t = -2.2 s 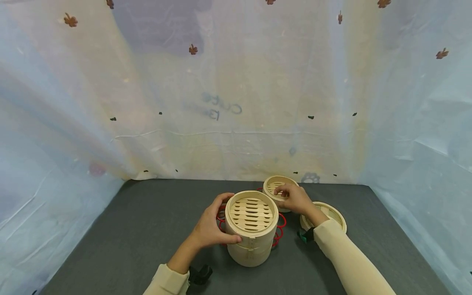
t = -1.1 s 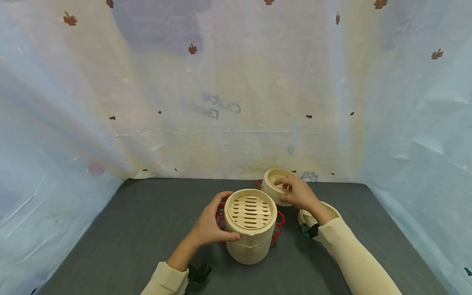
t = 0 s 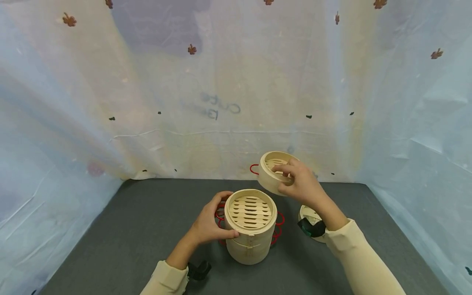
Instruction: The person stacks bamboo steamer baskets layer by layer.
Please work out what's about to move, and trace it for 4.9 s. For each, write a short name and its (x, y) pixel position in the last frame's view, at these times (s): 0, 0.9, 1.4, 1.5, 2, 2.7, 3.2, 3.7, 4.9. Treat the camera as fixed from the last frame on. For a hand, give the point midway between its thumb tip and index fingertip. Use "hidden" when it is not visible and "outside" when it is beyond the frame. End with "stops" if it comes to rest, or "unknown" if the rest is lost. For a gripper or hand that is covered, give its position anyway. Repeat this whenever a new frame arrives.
bamboo steamer basket with red handles: (279, 172) (265, 181) (255, 192) (255, 194) (252, 198) (252, 200) stops
right hand: (274, 179) (260, 192) (251, 205) (250, 207) (248, 212) (246, 215) stops

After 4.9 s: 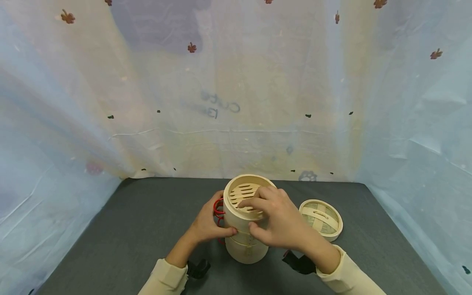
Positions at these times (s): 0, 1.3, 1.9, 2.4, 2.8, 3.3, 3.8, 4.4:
right hand: (242, 217) (276, 195) (291, 193) (299, 198) (302, 204) (307, 211) (310, 216) (311, 227)

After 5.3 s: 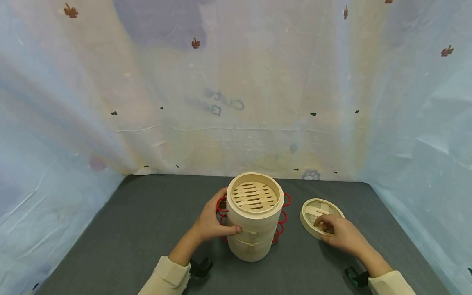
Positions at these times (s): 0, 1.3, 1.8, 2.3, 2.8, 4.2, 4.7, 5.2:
woven bamboo steamer lid: (323, 219) (323, 216) (321, 208) (318, 194) (314, 179) (284, 169) (271, 173) (261, 180)
right hand: (316, 233) (317, 228) (315, 219) (313, 208) (312, 193) (290, 188) (278, 193) (269, 200)

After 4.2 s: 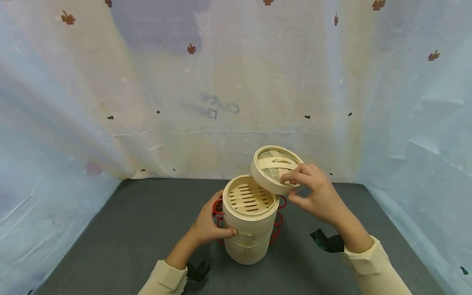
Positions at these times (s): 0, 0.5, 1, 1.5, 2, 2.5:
woven bamboo steamer lid: (277, 170) (265, 174) (255, 181) (250, 188) stops
right hand: (284, 189) (273, 194) (264, 200) (259, 207) stops

